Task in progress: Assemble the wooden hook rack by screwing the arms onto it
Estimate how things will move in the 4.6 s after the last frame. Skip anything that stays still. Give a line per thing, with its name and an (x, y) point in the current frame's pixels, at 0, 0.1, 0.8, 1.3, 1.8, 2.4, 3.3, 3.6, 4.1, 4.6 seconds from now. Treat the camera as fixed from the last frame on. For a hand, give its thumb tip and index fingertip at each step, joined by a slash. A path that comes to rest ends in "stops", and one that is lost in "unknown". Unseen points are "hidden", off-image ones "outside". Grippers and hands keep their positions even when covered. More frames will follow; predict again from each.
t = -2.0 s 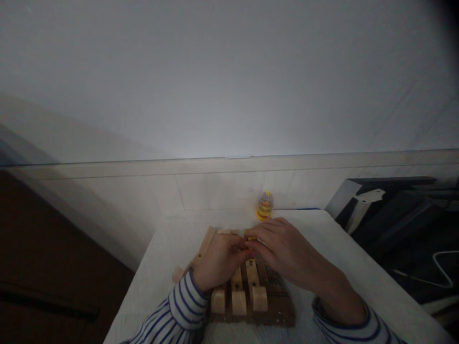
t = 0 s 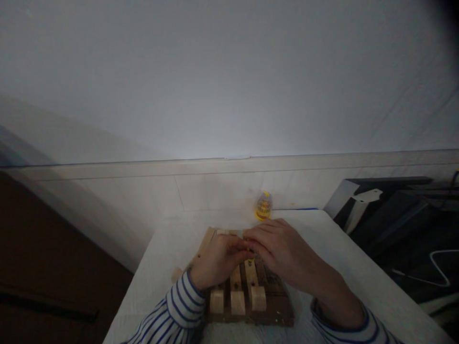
left hand: (254, 255)/(259, 258) (254, 255)/(261, 259) (253, 255)/(261, 261) (254, 255)/(254, 258) (256, 258)/(254, 255) (255, 256)/(256, 258) (253, 256)/(252, 254) (253, 252)/(249, 255) (256, 257)/(248, 258) (254, 255)/(250, 261)
right hand: (248, 242)/(242, 240) (247, 242)/(243, 242) (243, 243)/(247, 243) (246, 244)/(244, 238) (247, 244)/(242, 243) (246, 243)/(246, 243) (247, 240)/(254, 244) (248, 240)/(244, 232) (253, 242)/(244, 247) (252, 241)/(244, 242)

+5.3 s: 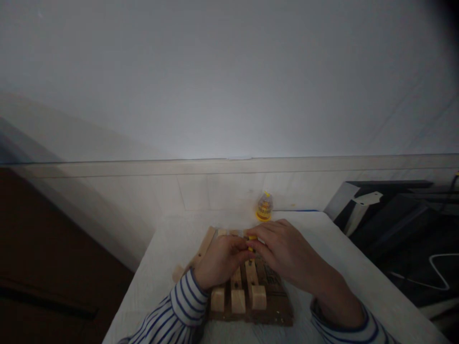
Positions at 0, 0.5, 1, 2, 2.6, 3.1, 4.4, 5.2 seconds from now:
left hand: (255, 254)/(257, 258) (253, 252)/(249, 253) (252, 251)/(247, 254) (254, 252)/(251, 255) (255, 253)/(256, 258) (254, 253)/(252, 250) (254, 252)/(254, 254) (256, 254)/(261, 256)
right hand: (251, 241)/(249, 242) (250, 240)/(246, 239) (254, 240)/(245, 232) (251, 241)/(245, 240) (251, 243)/(251, 243) (249, 240)/(247, 240) (249, 240)/(244, 241) (250, 240)/(255, 244)

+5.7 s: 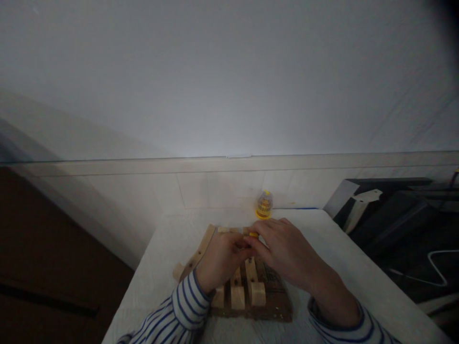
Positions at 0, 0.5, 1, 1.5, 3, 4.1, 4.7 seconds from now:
left hand: (252, 249)/(251, 253) (253, 250)/(249, 253) (252, 251)/(249, 256) (253, 252)/(258, 256) (253, 252)/(250, 250) (253, 251)/(261, 256) (254, 250)/(253, 250)
right hand: (249, 238)/(254, 241) (254, 238)/(249, 241) (252, 239)/(243, 239) (252, 240)/(251, 241) (251, 239)/(240, 239) (251, 240)/(251, 241) (249, 240)/(247, 237)

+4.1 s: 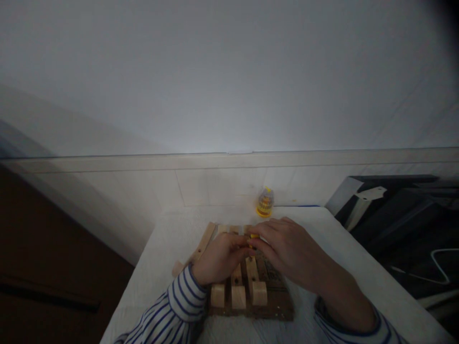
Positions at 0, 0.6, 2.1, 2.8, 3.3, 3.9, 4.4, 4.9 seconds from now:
left hand: (255, 251)/(263, 256) (255, 250)/(255, 249) (254, 250)/(261, 252) (255, 251)/(254, 252) (255, 251)/(252, 247) (257, 251)/(259, 254) (256, 252)/(257, 251) (255, 251)/(251, 252)
right hand: (253, 240)/(252, 240) (250, 240)/(249, 236) (253, 237)/(250, 240) (249, 239)/(248, 240) (253, 240)/(240, 235) (252, 241)/(249, 239) (250, 239)/(250, 239) (256, 241)/(242, 237)

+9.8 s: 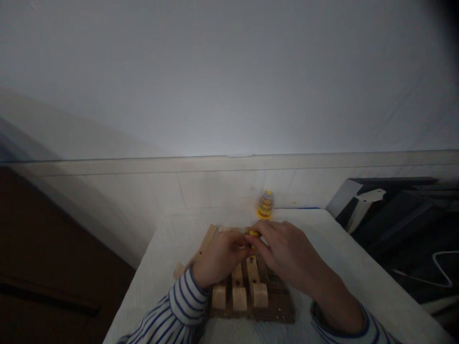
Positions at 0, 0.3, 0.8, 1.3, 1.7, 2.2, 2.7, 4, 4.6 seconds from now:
right hand: (251, 237)/(256, 240) (250, 241)/(251, 238) (255, 239)/(243, 236) (255, 243)/(254, 244) (251, 243)/(250, 241) (257, 241)/(245, 236) (258, 242)/(248, 240) stops

